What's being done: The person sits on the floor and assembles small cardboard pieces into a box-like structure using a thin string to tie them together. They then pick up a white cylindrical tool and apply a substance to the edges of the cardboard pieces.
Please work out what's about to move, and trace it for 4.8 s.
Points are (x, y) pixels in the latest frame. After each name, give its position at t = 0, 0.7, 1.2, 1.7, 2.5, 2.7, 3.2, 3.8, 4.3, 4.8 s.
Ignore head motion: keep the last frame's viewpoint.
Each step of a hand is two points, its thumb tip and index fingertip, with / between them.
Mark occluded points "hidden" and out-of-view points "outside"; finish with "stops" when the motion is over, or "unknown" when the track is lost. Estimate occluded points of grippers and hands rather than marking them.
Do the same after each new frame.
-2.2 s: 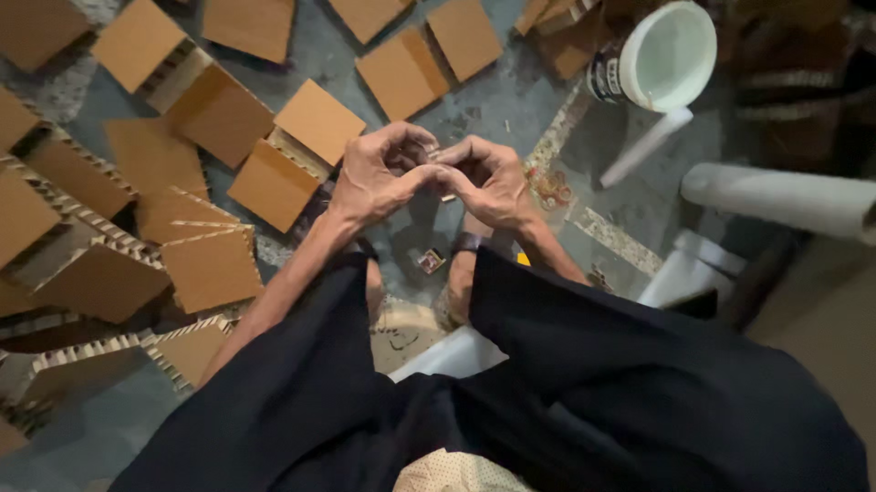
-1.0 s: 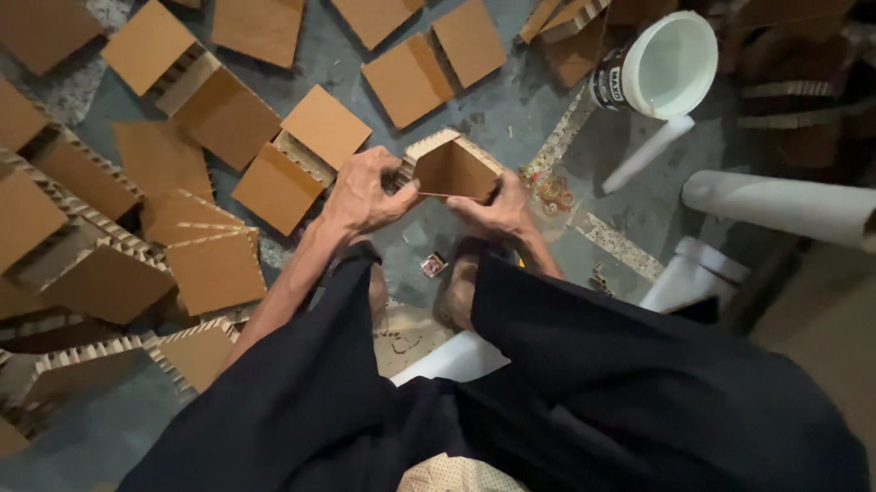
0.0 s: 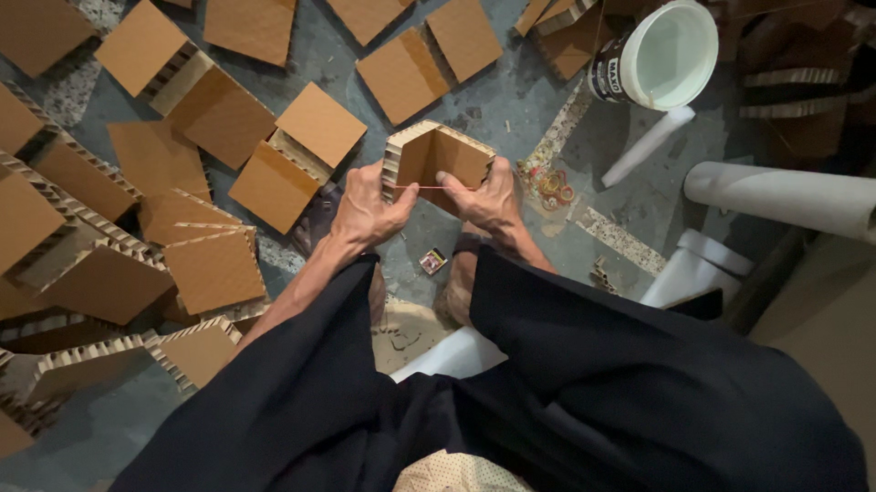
folded honeycomb cardboard piece: (437, 160) (424, 146) hidden hidden hidden hidden hidden hidden hidden hidden
folded honeycomb cardboard piece: (430, 59) (430, 59) (430, 59) (437, 54) (434, 95) (433, 97) (434, 97) (431, 95) (430, 94) (402, 83)
thin rubber band: (427, 187) (432, 169) hidden hidden hidden hidden hidden hidden hidden hidden
left hand: (415, 185)/(410, 176) (412, 168)/(406, 159) (399, 116)/(360, 55) (410, 113)/(376, 66) (393, 117)/(389, 84) (391, 111)/(389, 81) (434, 106)/(402, 75) (432, 101)/(399, 67) (433, 99)/(403, 59) (458, 143)/(441, 93)
right hand: (442, 176)/(463, 165) (444, 180)/(447, 162) outside (459, 61)/outside (434, 139)/(446, 101) (430, 142)/(447, 102) (465, 86)/(435, 81) (542, 133)/(547, 120) (541, 147)/(547, 138) (482, 133)/(482, 133)

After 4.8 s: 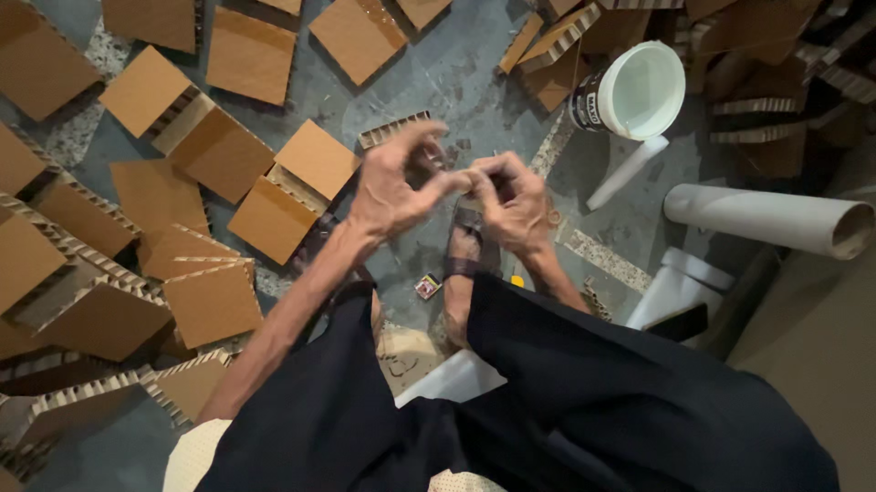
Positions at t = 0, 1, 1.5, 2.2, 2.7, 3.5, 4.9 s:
folded honeycomb cardboard piece: (401, 131) (430, 145) (445, 154) (440, 158) (421, 159) hidden hidden
folded honeycomb cardboard piece: (255, 41) (255, 41) (255, 41) (255, 41) (255, 41) (283, 17) (437, 162)
thin rubber band: (465, 174) (427, 176) (447, 157) (438, 176) (424, 163) hidden hidden
left hand: (455, 186)/(437, 139) (400, 148)/(388, 116) (437, 180)/(402, 161) (419, 177)/(413, 164) (410, 191)/(376, 141) (283, 68)/(226, 30) (440, 165)/(413, 155)
right hand: (476, 175)/(476, 175) (450, 193)/(452, 137) (456, 167)/(460, 150) (448, 174)/(459, 157) (435, 169)/(443, 156) (459, 118)/(449, 79) (459, 167)/(440, 149)

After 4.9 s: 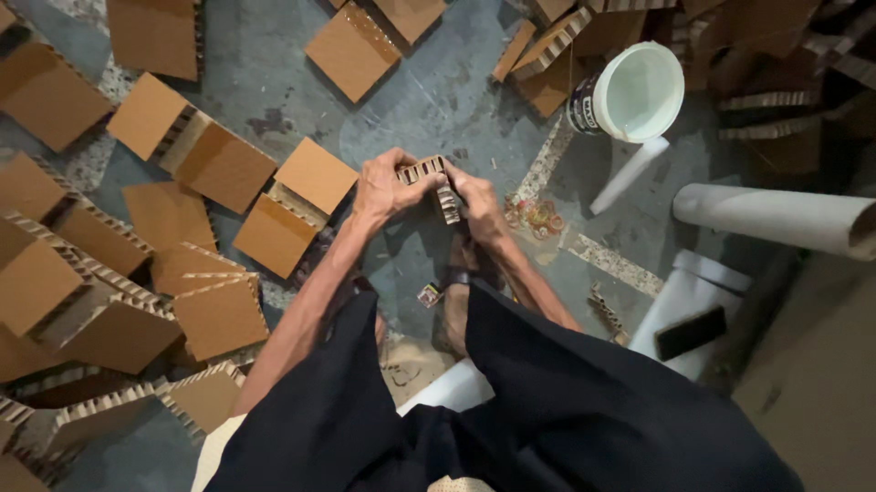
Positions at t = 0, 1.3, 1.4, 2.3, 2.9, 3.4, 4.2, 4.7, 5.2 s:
folded honeycomb cardboard piece: (434, 179) (428, 196) (428, 196) (428, 196) (440, 198) (445, 215) (423, 232) hidden hidden
folded honeycomb cardboard piece: (296, 206) (296, 206) (296, 206) (296, 206) (296, 206) (296, 206) (296, 206) (296, 206) (339, 215)
thin rubber band: hidden (472, 192) (455, 189) (416, 231) (429, 225) (446, 210) (429, 225) hidden hidden
left hand: (439, 179)/(412, 167) (439, 179)/(393, 128) (438, 185)/(406, 141) (379, 214)/(402, 157) (402, 204)/(398, 180) (434, 221)/(402, 186) (413, 219)/(406, 209) (290, 236)/(237, 219) (298, 250)/(296, 224)
right hand: (459, 180)/(441, 160) (481, 185)/(480, 185) (466, 195)/(467, 191) (456, 243)/(451, 170) (452, 243)/(462, 193) (453, 215)/(463, 205) (442, 223)/(448, 208) (644, 87)/(626, 60) (410, 201)/(373, 169)

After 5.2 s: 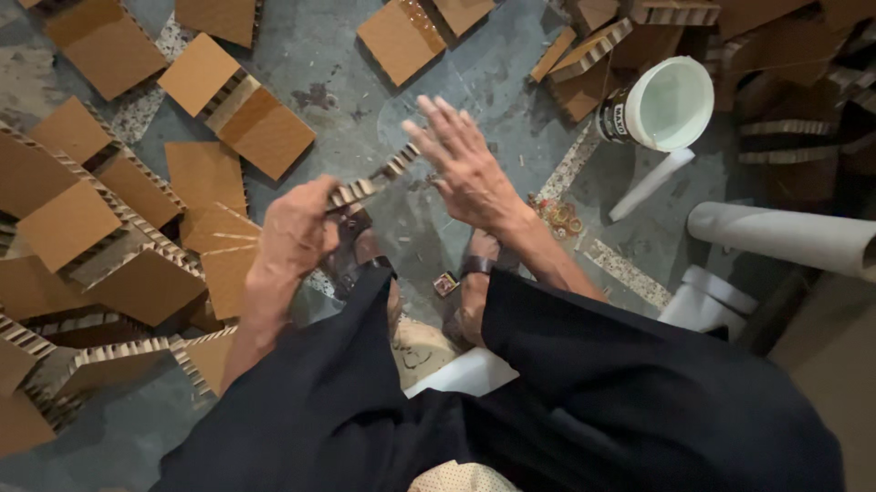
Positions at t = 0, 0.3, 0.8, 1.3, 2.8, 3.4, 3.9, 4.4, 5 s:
folded honeycomb cardboard piece: (375, 179) (416, 169) (420, 168) (423, 171) (426, 167) (426, 167) (426, 167) (431, 173) (439, 172)
thin rubber band: hidden hidden hidden hidden (452, 184) (438, 182) (409, 221) (432, 204) (436, 199)
left hand: (330, 213)/(331, 187) (384, 183)/(389, 160) (426, 180)/(404, 158) (431, 182)/(404, 162) (448, 186)/(444, 188) (400, 163)/(404, 159) (372, 202)/(379, 153) (410, 181)/(396, 175) (426, 194)/(409, 157)
right hand: (444, 170)/(416, 130) (436, 200)/(443, 187) (447, 168)/(429, 155) (515, 169)/(509, 159) (468, 180)/(461, 185) (467, 197)/(460, 190) (445, 229)/(458, 138) (451, 213)/(452, 180) (447, 190)/(450, 183)

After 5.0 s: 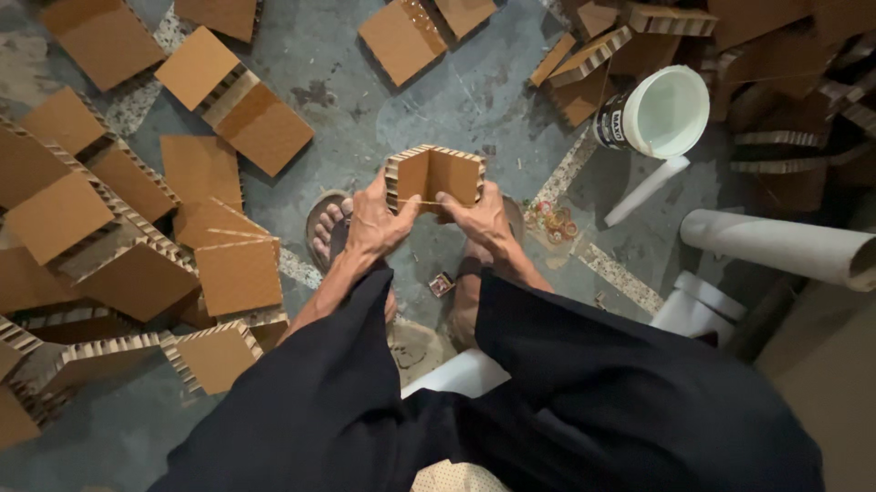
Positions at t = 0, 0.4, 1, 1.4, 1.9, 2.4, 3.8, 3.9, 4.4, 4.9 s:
folded honeycomb cardboard piece: (434, 176) (485, 190) hidden hidden hidden hidden hidden hidden hidden hidden
folded honeycomb cardboard piece: (233, 100) (233, 100) (242, 90) (395, 119) (421, 159) (436, 168) (445, 172) stops
thin rubber band: hidden hidden hidden hidden hidden hidden (499, 191) (479, 195) (452, 182) (443, 178)
left hand: (421, 198)/(403, 160) (222, 87)/(201, 80) (248, 76)/(209, 25) (423, 155)/(478, 121) (392, 179)/(384, 155) (408, 177)/(405, 166) (436, 190)/(416, 140) (448, 195)/(434, 148) (433, 188)/(441, 182) (391, 169)/(412, 135)
right hand: (441, 194)/(444, 187) (521, 171)/(530, 162) (501, 147)/(497, 132) (441, 168)/(437, 109) (477, 184)/(479, 150) (441, 210)/(446, 166) (506, 196)/(503, 189) (486, 199)/(483, 192) (474, 179)/(466, 180) (486, 195)/(476, 187)

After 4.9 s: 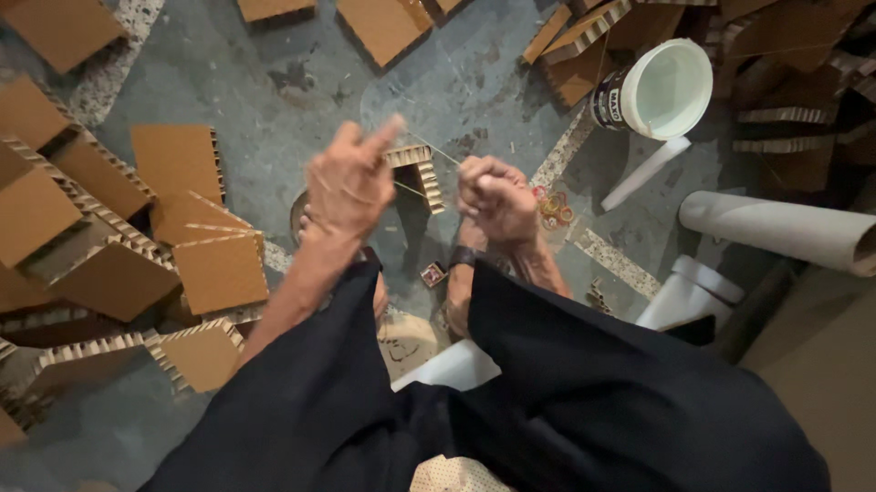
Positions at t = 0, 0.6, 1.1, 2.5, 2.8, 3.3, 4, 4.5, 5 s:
folded honeycomb cardboard piece: (276, 8) (276, 8) (276, 8) outside (353, 30) (386, 148) (404, 145) (406, 147) (403, 156)
thin rubber band: (428, 164) (407, 199) (428, 184) hidden hidden hidden hidden hidden hidden
left hand: (372, 156)/(393, 118) (379, 175)/(380, 152) (414, 185)/(398, 141) outside (292, 87)/(307, 44) (366, 163)/(367, 137) (407, 167)/(372, 141) stops
right hand: (475, 181)/(465, 173) (434, 208)/(436, 156) (440, 177)/(455, 168) outside (463, 79)/outside (412, 177)/(417, 145) (464, 146)/(426, 131) (557, 185)/(560, 175) (554, 178)/(558, 173)

